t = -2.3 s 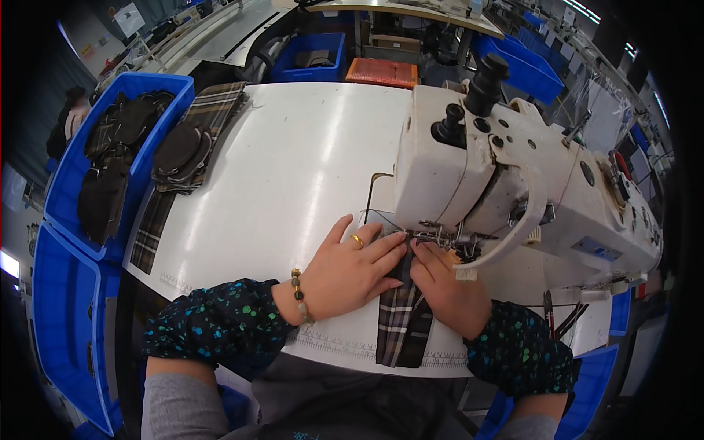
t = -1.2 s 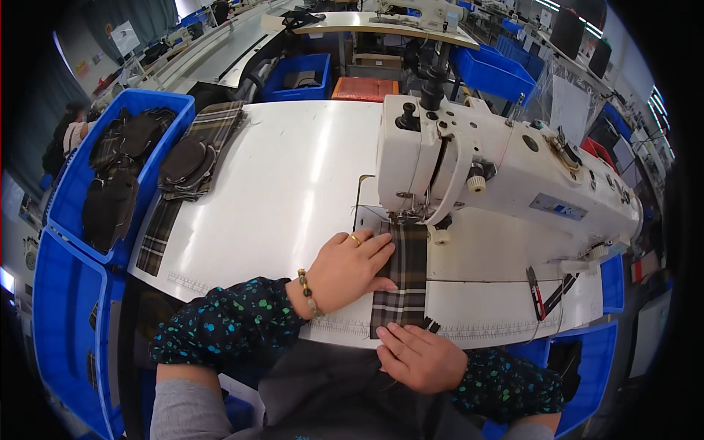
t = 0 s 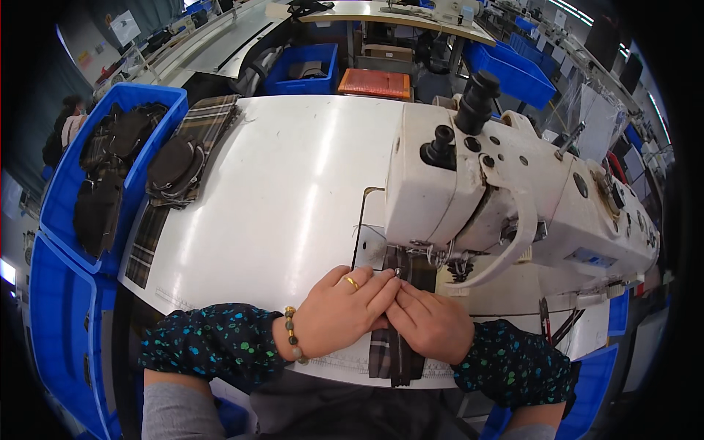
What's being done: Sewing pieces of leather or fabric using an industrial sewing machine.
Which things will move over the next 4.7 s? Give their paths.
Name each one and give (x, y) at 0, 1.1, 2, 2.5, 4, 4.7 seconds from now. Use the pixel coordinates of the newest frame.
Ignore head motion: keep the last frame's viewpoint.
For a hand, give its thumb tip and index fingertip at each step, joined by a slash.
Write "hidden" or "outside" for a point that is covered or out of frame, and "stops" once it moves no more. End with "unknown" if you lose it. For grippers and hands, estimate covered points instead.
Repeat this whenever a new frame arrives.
plaid fabric strip with zipper: (396, 317) (397, 323) (399, 321) (399, 322) (413, 309) (417, 304)
left hand: (383, 320)/(396, 278) (383, 337)/(397, 276) (376, 335)/(392, 277) (378, 332)/(394, 274) (385, 335)/(403, 296) (370, 376)/(382, 366)
right hand: (402, 319)/(392, 298) (415, 325)/(408, 274) (416, 326)/(410, 274) (415, 327)/(410, 275) (420, 339)/(422, 318) (384, 383)/(387, 373)

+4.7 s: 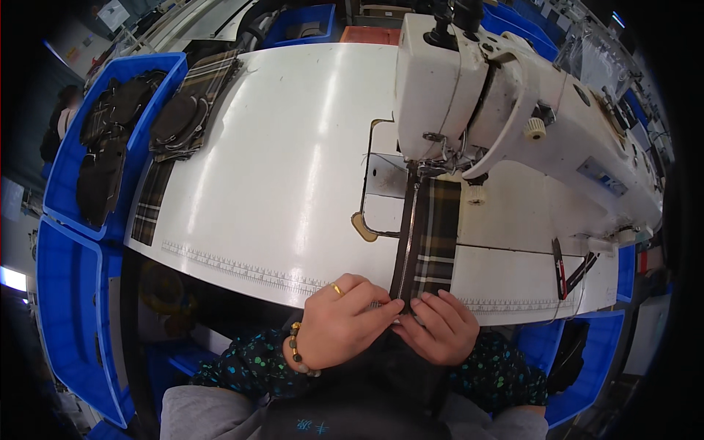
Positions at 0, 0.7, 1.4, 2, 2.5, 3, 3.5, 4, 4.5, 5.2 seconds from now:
plaid fabric strip with zipper: (430, 235) (432, 240) (429, 245) (429, 247) (428, 246) (443, 247) (450, 244) stops
dark brown panel with zipper slot: (100, 180) (100, 180) (100, 180) (86, 161) (334, 262) (372, 272) (374, 274) (371, 271) (369, 259) (375, 244)
left hand: (386, 315)/(399, 301) (389, 319)/(405, 304) (210, 216)/(195, 192) (73, 160)/(74, 159) (347, 210)/(337, 183) (407, 216)/(388, 188) (405, 248)/(423, 205) (404, 233)/(413, 195) (397, 209)/(404, 177) (395, 241)/(408, 201)
right hand: (399, 326)/(402, 313) (419, 316)/(425, 305) (419, 259)/(423, 212) (411, 270)/(419, 213) (404, 273)/(411, 216) (415, 265)/(413, 223) (421, 267)/(421, 237) (416, 263)/(416, 236) (415, 264)/(415, 227) (416, 268)/(418, 231)

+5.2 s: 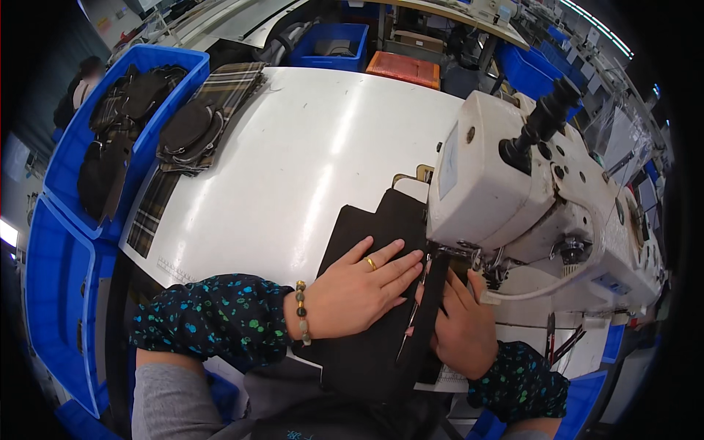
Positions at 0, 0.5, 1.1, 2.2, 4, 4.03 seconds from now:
left hand: (397, 302)/(418, 265) (398, 303)/(416, 267) (395, 297)/(418, 264) (396, 289)/(421, 261) (368, 367)/(386, 351) (367, 362)/(383, 347)
right hand: (413, 330)/(422, 295) (416, 328)/(421, 295) (416, 327)/(423, 287) (414, 328)/(421, 292) (423, 371)/(432, 362) (414, 375)/(424, 366)

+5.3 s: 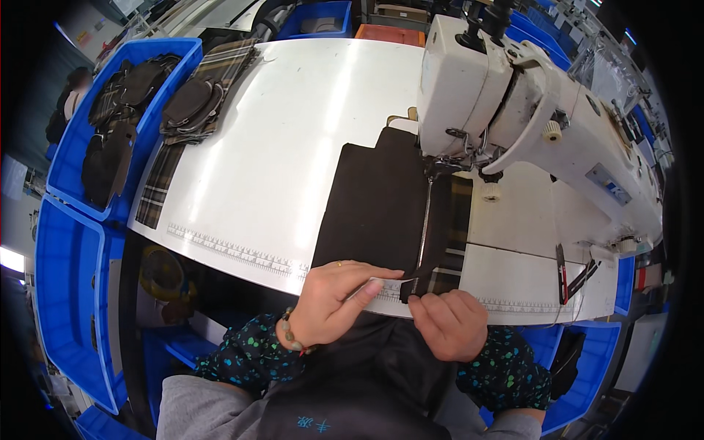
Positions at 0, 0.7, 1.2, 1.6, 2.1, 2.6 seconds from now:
dark brown panel with zipper slot: (380, 218) (380, 228) (379, 230) (379, 230) (375, 225) (373, 239)
left hand: (374, 282)/(392, 273) (374, 319)/(405, 298) (381, 317)/(403, 300) (395, 344)/(404, 304) (394, 337)/(402, 304) (416, 227)/(409, 166)
right hand: (422, 311)/(417, 298) (417, 330)/(422, 330) (417, 330)/(425, 333) (416, 340)/(428, 337) (415, 274)/(420, 214) (415, 278)/(421, 217)

